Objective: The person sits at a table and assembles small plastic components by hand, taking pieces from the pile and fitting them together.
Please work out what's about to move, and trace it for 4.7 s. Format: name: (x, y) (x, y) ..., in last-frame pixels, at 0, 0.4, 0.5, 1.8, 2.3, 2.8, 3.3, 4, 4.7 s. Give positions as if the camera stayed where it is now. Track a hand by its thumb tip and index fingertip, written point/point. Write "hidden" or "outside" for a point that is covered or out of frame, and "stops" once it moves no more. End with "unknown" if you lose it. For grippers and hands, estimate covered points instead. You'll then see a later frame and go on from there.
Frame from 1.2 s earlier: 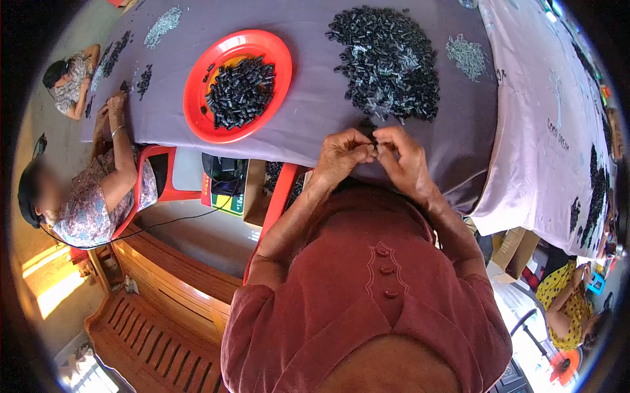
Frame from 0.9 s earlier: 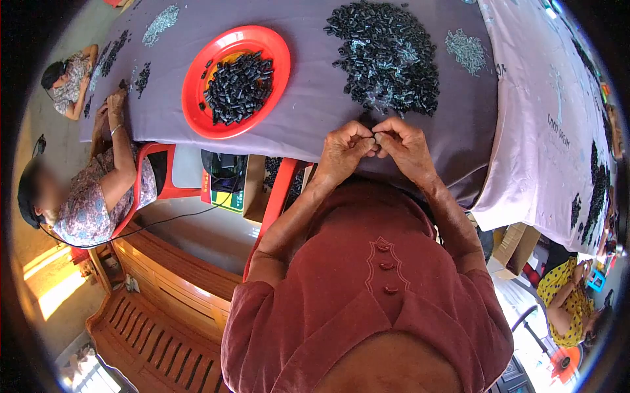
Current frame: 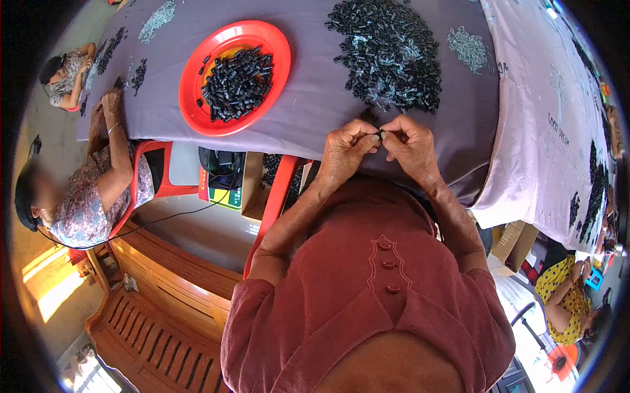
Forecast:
small black plastic piece: (379, 133) (376, 133) (378, 132) (372, 135) (354, 123) hidden hidden hidden hidden
left hand: (384, 143)/(385, 142) (381, 140)/(382, 142) (382, 140)/(382, 142) (377, 138)/(377, 138) (356, 130)/(359, 130) (260, 103)/(256, 99) (273, 106)/(267, 97) (367, 130)/(376, 121) (396, 125)/(396, 119)
right hand: (392, 141)/(392, 138) (389, 144)/(395, 139) (391, 146)/(395, 139) (397, 149)/(402, 136) (406, 124)/(412, 120) (415, 121)/(419, 119) (413, 119)/(416, 114) (408, 121)/(413, 118) (408, 124)/(412, 122)

